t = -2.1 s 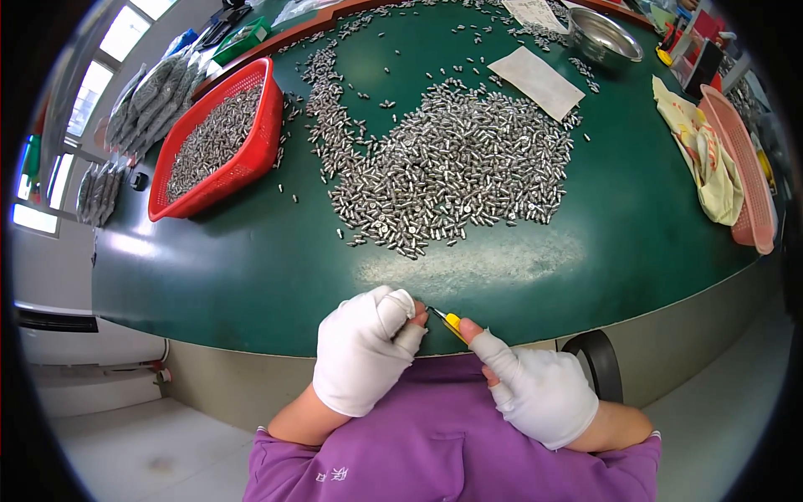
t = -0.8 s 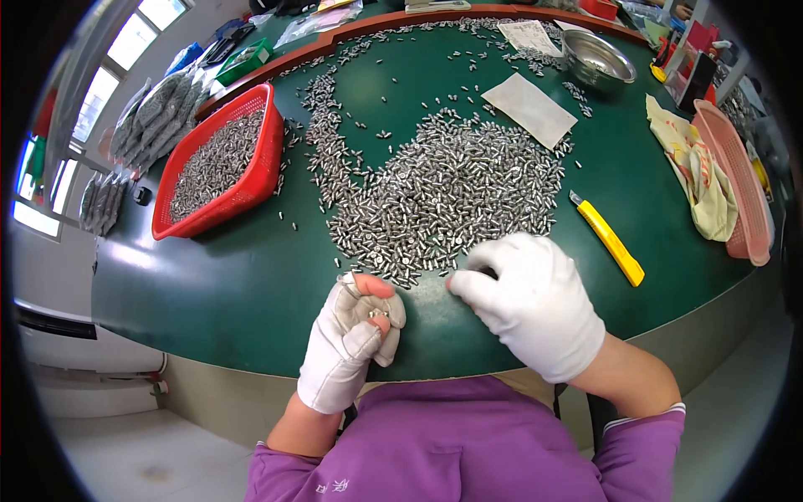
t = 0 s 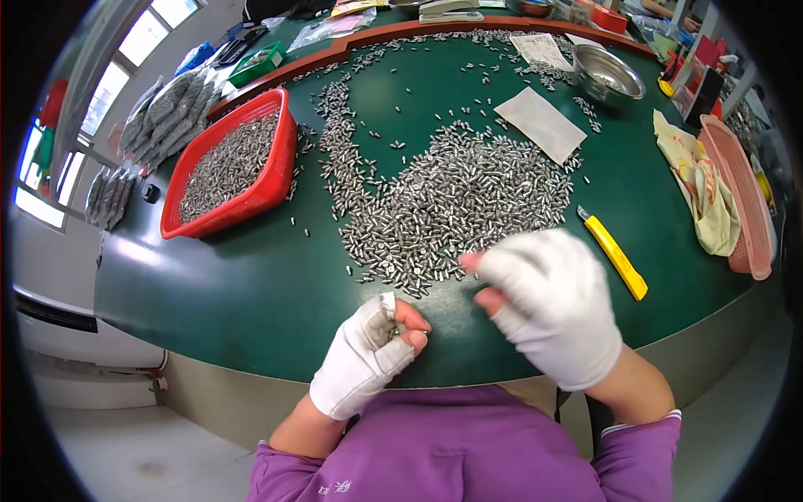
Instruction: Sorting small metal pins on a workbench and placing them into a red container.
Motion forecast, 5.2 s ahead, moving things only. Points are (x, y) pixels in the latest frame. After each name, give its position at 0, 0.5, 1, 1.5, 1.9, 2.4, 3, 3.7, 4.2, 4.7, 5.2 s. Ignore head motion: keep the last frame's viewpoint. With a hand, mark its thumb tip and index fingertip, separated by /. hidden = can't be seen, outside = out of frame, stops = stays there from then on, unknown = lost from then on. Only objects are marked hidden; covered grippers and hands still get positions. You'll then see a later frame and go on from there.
yellow utility knife: (615, 255) (621, 240) (479, 368) (465, 371) (470, 370) (620, 242) (624, 250) (624, 250) (624, 250) (631, 248) (494, 382)
small metal pin: (425, 331) (420, 345) (422, 347) (422, 347) (425, 344) (377, 322) hidden hidden hidden hidden hidden
small metal pin: hidden hidden hidden hidden hidden hidden (444, 318) (439, 324) (433, 346) (414, 334) (416, 349)
left hand: (424, 334)/(418, 323) (414, 352)/(410, 343) (412, 355)/(409, 352) (409, 356)/(407, 352) (409, 354)/(408, 350) (371, 326)/(370, 318) (358, 309)/(378, 304) (388, 318)/(393, 313) (433, 347)/(426, 334) (411, 345)/(403, 337) (400, 356)/(400, 352)
right hand: (495, 292)/(484, 261) (636, 261)/(646, 248) (501, 406)/(489, 361) (498, 406)/(468, 365) (505, 408)/(470, 363) (605, 278)/(601, 247) (462, 325)/(452, 312) (448, 329)/(451, 318) (460, 342)/(456, 316) (635, 257)/(647, 248) (505, 410)/(500, 359)

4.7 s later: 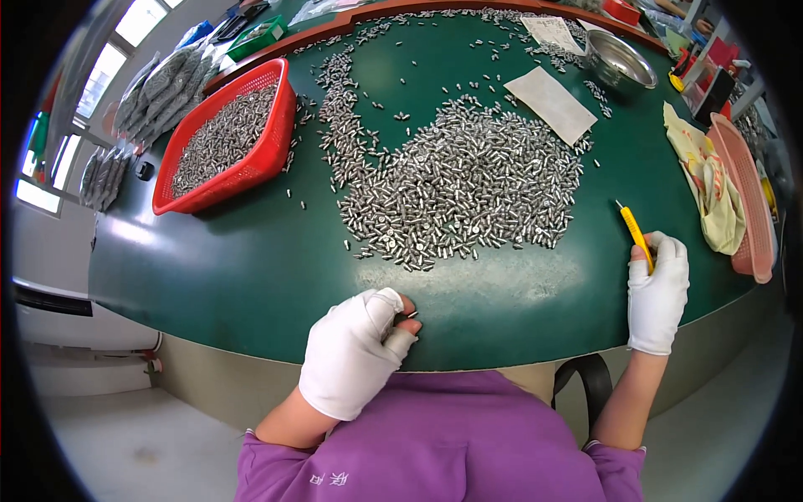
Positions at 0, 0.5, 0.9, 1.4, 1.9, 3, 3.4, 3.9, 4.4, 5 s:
yellow utility knife: (637, 236) (496, 367) (457, 358) (457, 358) (620, 239) stops
small metal pin: (413, 314) (415, 330) (414, 335) (416, 336) (382, 317) hidden hidden hidden hidden hidden
small metal pin: hidden hidden hidden hidden hidden (459, 312) (449, 313) (449, 316) (426, 320) hidden
left hand: (410, 325)/(401, 317) (398, 337)/(398, 333) (404, 348)/(396, 341) (391, 345)/(398, 343) (384, 320)/(376, 313) (431, 310)/(439, 303) (441, 308)/(441, 307) (444, 311)/(444, 311) (446, 332)/(436, 320) (437, 312)/(436, 309)
right hand: (641, 246)/(653, 238) (506, 396)/(503, 342) (481, 394)/(446, 344) (489, 392)/(450, 345) (625, 290)/(614, 228) (464, 317)/(473, 299) (458, 327)/(461, 301) (453, 325)/(462, 308) (452, 333)/(461, 318) (458, 330)/(459, 313)

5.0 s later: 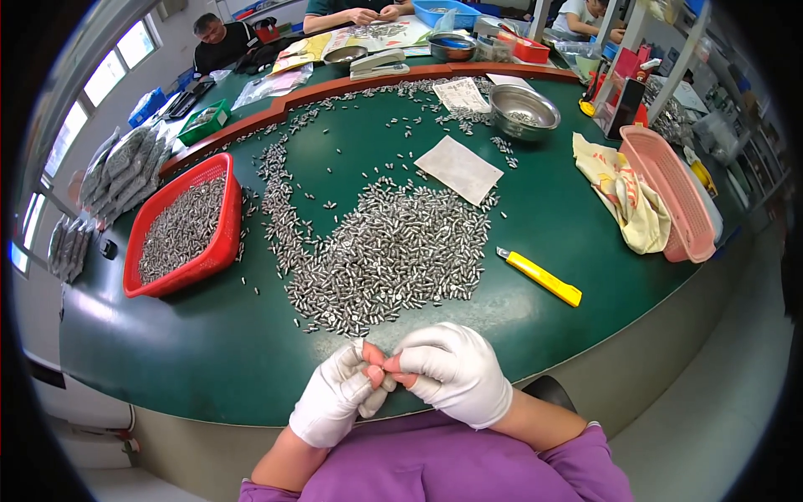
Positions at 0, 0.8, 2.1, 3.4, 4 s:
yellow utility knife: (541, 277) (541, 277) (541, 277) (439, 404) (411, 398)
left hand: (377, 367)/(379, 365) (362, 360)/(368, 363) (171, 193)/(173, 199) (354, 390)/(352, 380) (356, 386)/(349, 388)
right hand: (399, 379)/(395, 365) (406, 354)/(396, 333) (510, 308)/(513, 291) (460, 433)/(436, 388) (438, 434)/(404, 388)

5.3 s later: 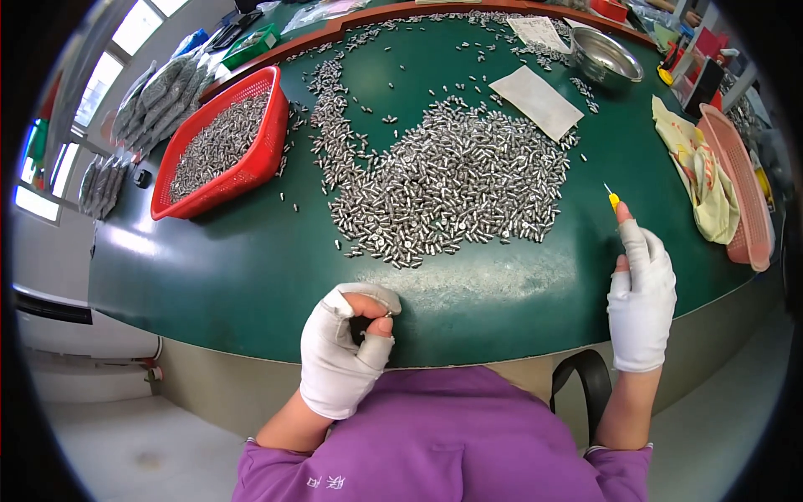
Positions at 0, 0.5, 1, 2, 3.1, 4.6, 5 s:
yellow utility knife: (625, 222) (619, 230) (619, 230) (619, 230) (619, 230) (646, 233) (469, 356)
small metal pin: hidden hidden hidden hidden (416, 268) (394, 319) (393, 327)
left hand: (389, 320)/(377, 313) (388, 289)/(378, 253) (389, 285)/(380, 250) (403, 268)/(415, 265) (401, 263)/(408, 270) (389, 328)/(386, 317) (383, 337)/(381, 328)
right hand: (627, 265)/(619, 211) (479, 267)/(480, 262) (452, 250)/(452, 247) (432, 273)/(427, 256) (431, 274)/(425, 253) (642, 264)/(648, 255) (483, 394)/(480, 337)

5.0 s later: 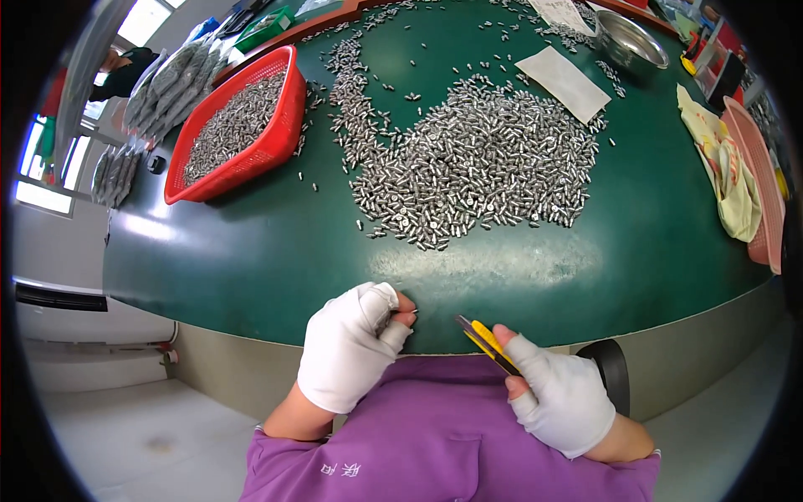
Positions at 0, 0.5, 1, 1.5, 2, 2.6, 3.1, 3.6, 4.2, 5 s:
yellow utility knife: (492, 344) (452, 340) (454, 340) (491, 280) (375, 381) (463, 245) (660, 193) (654, 205) stops
small metal pin: (414, 311) (412, 315) (412, 314) (276, 268) (158, 303) (170, 320) (368, 254) (403, 254) hidden hidden
small metal pin: hidden hidden hidden hidden hidden hidden hidden hidden (449, 257) (426, 257)
left hand: (404, 322)/(401, 312) (402, 326)/(394, 320) (400, 325)/(391, 320) (270, 275)/(272, 266) (150, 315)/(155, 304) (167, 329)/(170, 316) (352, 254)/(366, 249) (388, 259)/(402, 236) (442, 258)/(447, 250) (423, 256)/(437, 244)
right hand: (504, 384)/(504, 325) (478, 387)/(451, 326) (486, 380)/(451, 330) (494, 308)/(504, 278) (411, 379)/(382, 339) (475, 268)/(487, 198) (653, 208)/(664, 171) (481, 230)/(482, 219) (459, 261)/(453, 243) (477, 239)/(482, 230)

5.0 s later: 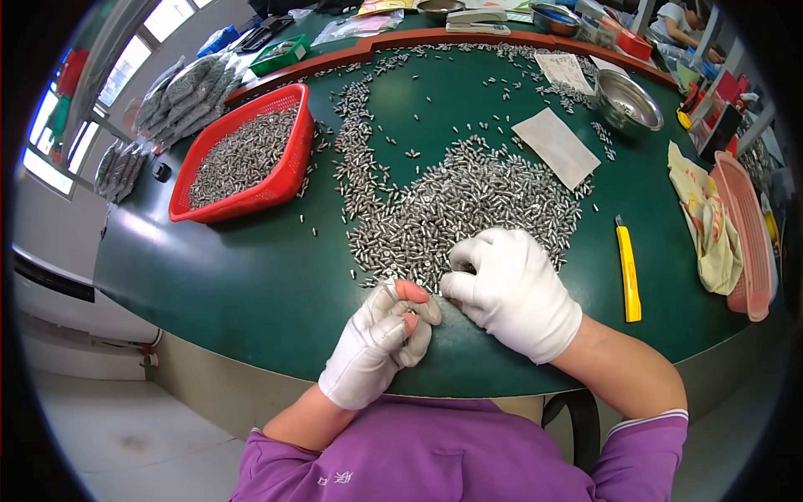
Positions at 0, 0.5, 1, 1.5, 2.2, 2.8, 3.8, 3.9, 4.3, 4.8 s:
small metal pin: hidden (434, 318) (419, 307) hidden hidden hidden hidden hidden hidden hidden
left hand: (409, 311)/(422, 299) (425, 314)/(432, 313) (409, 309)/(420, 307) (408, 314)/(419, 306) (412, 304)/(428, 306) (403, 310)/(414, 302) (416, 308)/(427, 311) (418, 313)/(430, 316) (408, 308)/(421, 310) (397, 309)/(414, 303)
right hand: (460, 295)/(465, 288) (441, 321)/(446, 298) (447, 308)/(446, 294) (450, 301)/(452, 287) (442, 317)/(441, 299) (457, 294)/(456, 279) (441, 324)/(446, 298) (439, 329)/(443, 301) (437, 320)/(442, 305) (460, 285)/(456, 275)

